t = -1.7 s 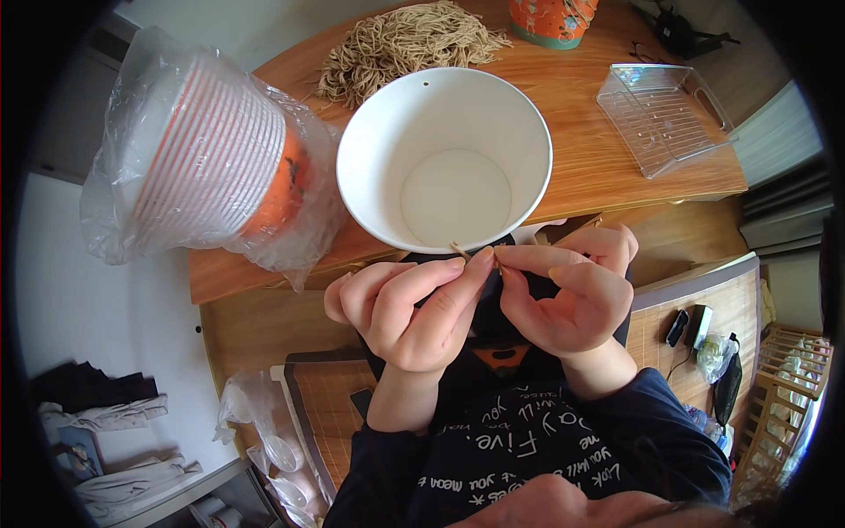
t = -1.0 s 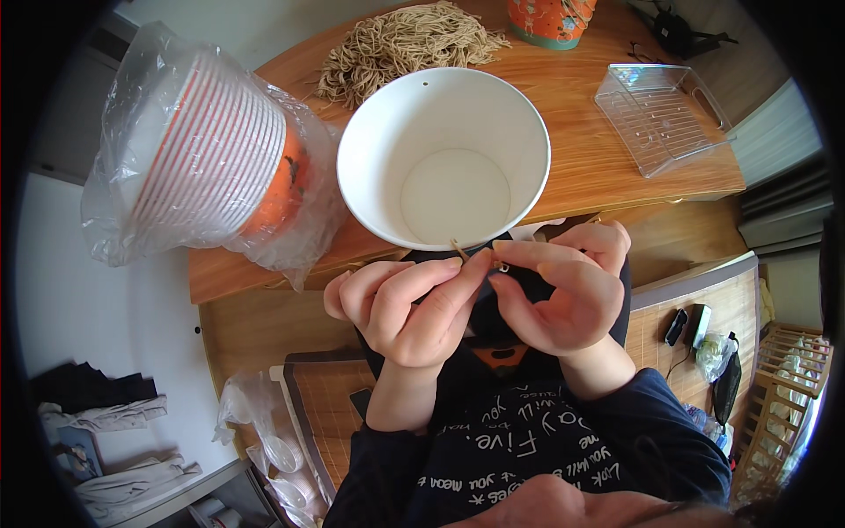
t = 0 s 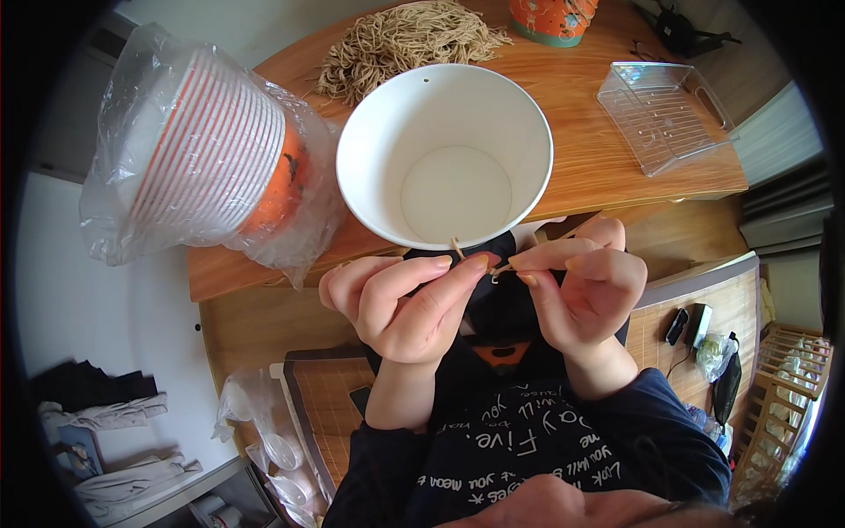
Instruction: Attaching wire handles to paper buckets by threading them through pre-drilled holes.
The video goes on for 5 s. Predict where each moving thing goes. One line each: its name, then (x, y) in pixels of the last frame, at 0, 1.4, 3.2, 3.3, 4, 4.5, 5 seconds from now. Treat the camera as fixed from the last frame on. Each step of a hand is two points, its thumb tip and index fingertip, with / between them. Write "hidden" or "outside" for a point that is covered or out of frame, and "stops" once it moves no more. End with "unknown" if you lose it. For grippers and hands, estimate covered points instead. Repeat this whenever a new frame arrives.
orange paper bucket with white interior: (445, 158) (445, 158) (474, 216) (474, 293) (481, 255) (488, 215) (459, 174)
tan twine handle: (499, 269) (501, 264) (597, 302) (577, 280) (539, 261) (516, 251) (491, 224)
left hand: (477, 261)/(478, 265) (499, 271)/(497, 273) (422, 288)/(367, 215) (313, 249)/(422, 209) (374, 285)/(351, 264) (496, 360)/(493, 350) (472, 301)/(514, 267)
right hand: (519, 267)/(568, 264) (492, 311)/(522, 281) (611, 315)/(635, 297) (593, 280)/(600, 257) (552, 277)/(548, 269) (516, 292)/(515, 282) (490, 277)/(476, 259)

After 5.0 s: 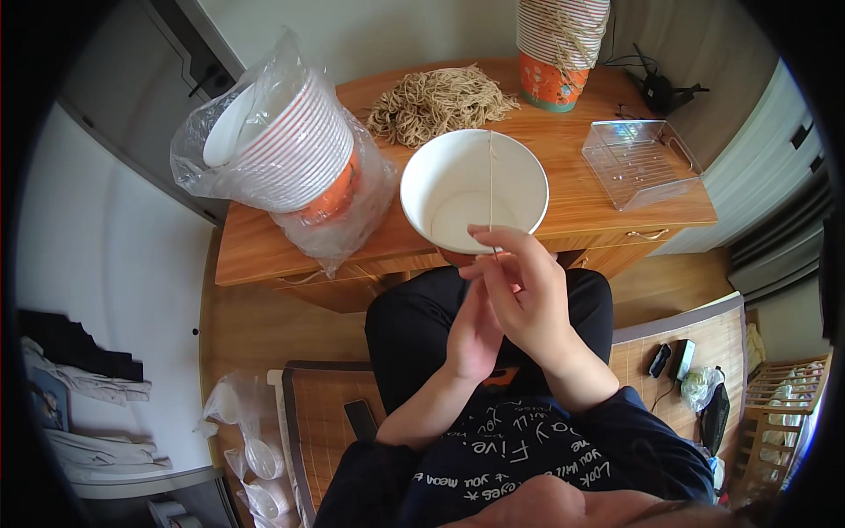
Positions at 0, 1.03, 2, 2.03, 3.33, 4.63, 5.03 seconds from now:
tan twine handle: (492, 227) (570, 225) (523, 238) (524, 237) (495, 258) (486, 265) (484, 262)
left hand: (475, 289)/(508, 267) (451, 294)/(460, 323) (485, 307)/(497, 331) (483, 302)/(496, 327) (481, 311)/(474, 306) (460, 256)/(453, 264) (462, 254)/(457, 263)
right hand: (490, 260)/(481, 243) (544, 255)/(563, 245) (493, 313)/(498, 297) (493, 312)/(499, 296) (478, 313)/(455, 294) (491, 224)/(470, 206) (474, 234)/(441, 219)

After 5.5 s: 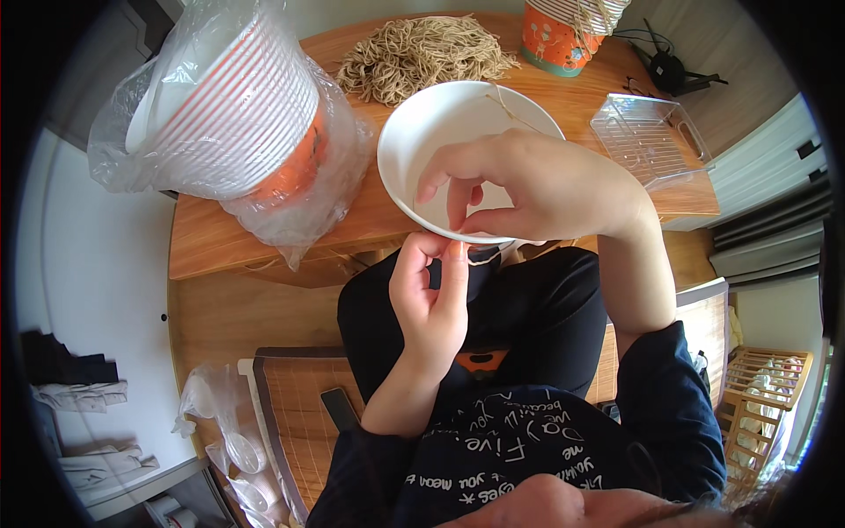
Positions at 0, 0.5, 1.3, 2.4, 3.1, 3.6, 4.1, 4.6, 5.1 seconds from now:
tan twine handle: (488, 257) (490, 261) (471, 258) (438, 214) (445, 228) (445, 234) (450, 239) stops
left hand: (458, 241)/(455, 250) (455, 243)/(455, 249) (458, 269)/(467, 263) (437, 233)/(439, 228) (437, 231)/(436, 215) (443, 243)/(440, 225) (448, 259)/(445, 231) (452, 257)/(445, 237) (453, 259)/(446, 240)
right hand: (473, 221)/(437, 205) (472, 229)/(449, 211) (490, 307)/(488, 289) (454, 264)/(453, 212) (453, 276)/(455, 255) (464, 262)/(477, 246) (474, 257)/(484, 253) stops

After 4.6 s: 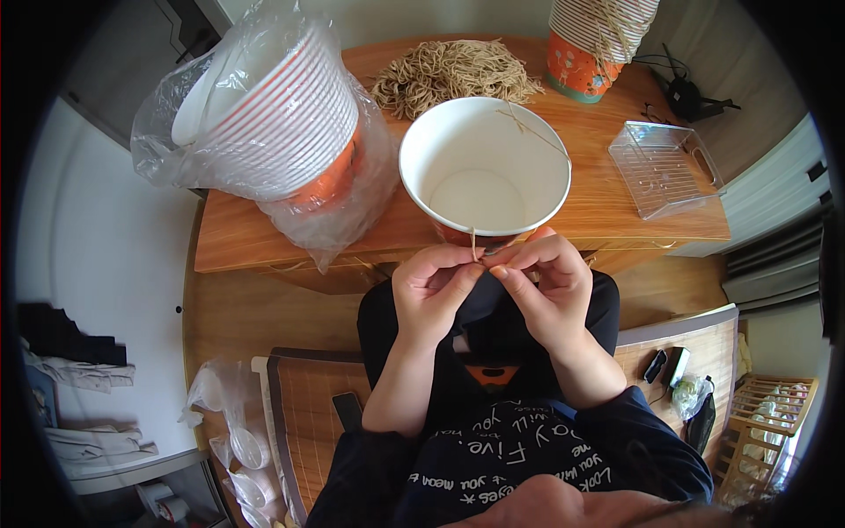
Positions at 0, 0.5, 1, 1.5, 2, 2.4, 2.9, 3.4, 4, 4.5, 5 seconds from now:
left hand: (475, 270)/(470, 251) (476, 272)/(470, 254) (467, 266)/(466, 255) (462, 259)/(453, 252) (455, 254)/(452, 244) (461, 252)/(453, 243) (466, 260)/(454, 250) (458, 252)/(456, 245) (456, 263)/(456, 252) (470, 276)/(458, 248) (463, 268)/(466, 248)
right hand: (496, 270)/(511, 264) (493, 272)/(508, 267) (489, 269)/(500, 265) (481, 262)/(487, 257) (483, 257)/(485, 252) (484, 258)/(488, 251) (474, 254)/(473, 246) (490, 257)/(500, 244) (489, 279)/(492, 270) (486, 279)/(487, 268) (489, 275)/(486, 267)

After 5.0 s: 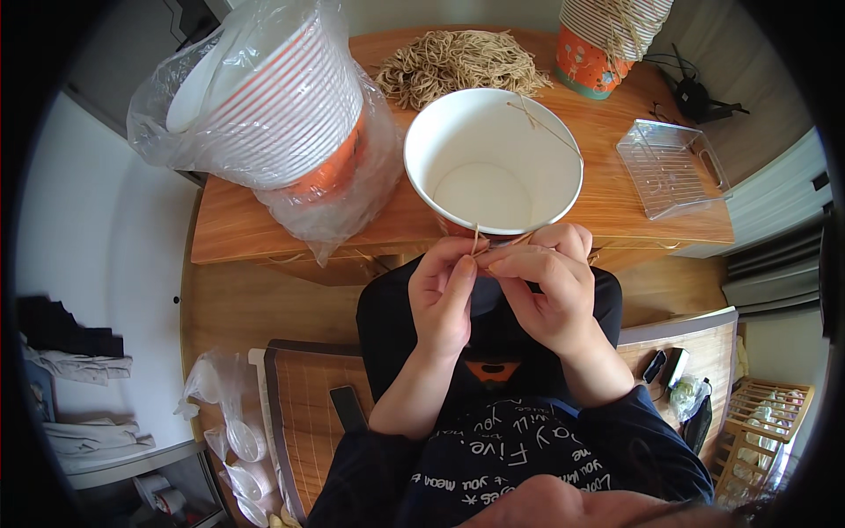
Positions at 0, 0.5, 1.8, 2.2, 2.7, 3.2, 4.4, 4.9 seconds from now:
right hand: (495, 272)/(493, 264) (495, 273)/(498, 265) (497, 259)/(502, 246) (488, 266)/(484, 245) (492, 271)/(492, 248) (499, 262)/(516, 261) (496, 253)/(504, 227) (503, 246)/(513, 229)

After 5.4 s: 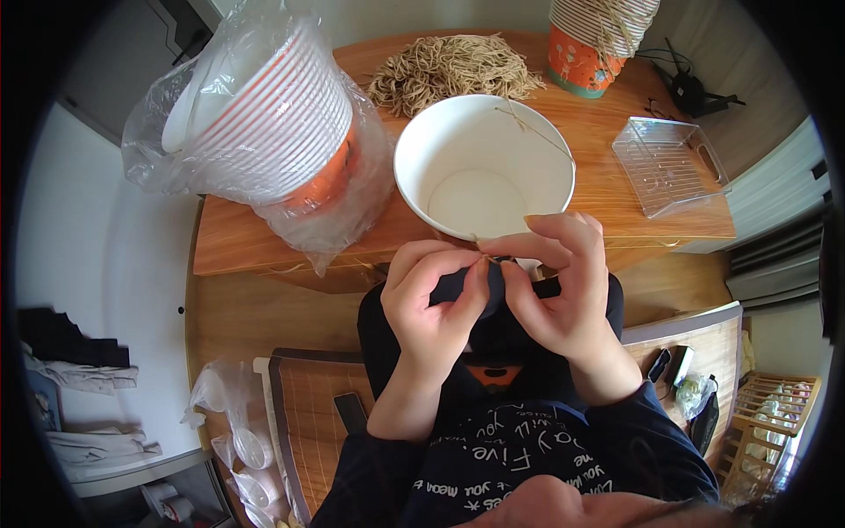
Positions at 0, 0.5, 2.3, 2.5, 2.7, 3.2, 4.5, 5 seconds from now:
tan twine handle: (486, 255) (493, 255) (503, 253) (505, 254) (508, 254) (514, 258) (530, 254) (531, 260)
left hand: (482, 262)/(474, 256) (485, 268)/(482, 263) (493, 262)/(492, 257) (498, 264)/(498, 261) (499, 264)/(500, 259) (500, 263)/(499, 255) (508, 250)/(518, 245) (507, 245)/(517, 240)
right hand: (505, 264)/(529, 219) (508, 262)/(534, 220) (519, 260)/(544, 231) (523, 264)/(544, 233) (521, 269)/(551, 228) (529, 263)/(568, 218) (533, 262)/(557, 236) (535, 271)/(558, 275)

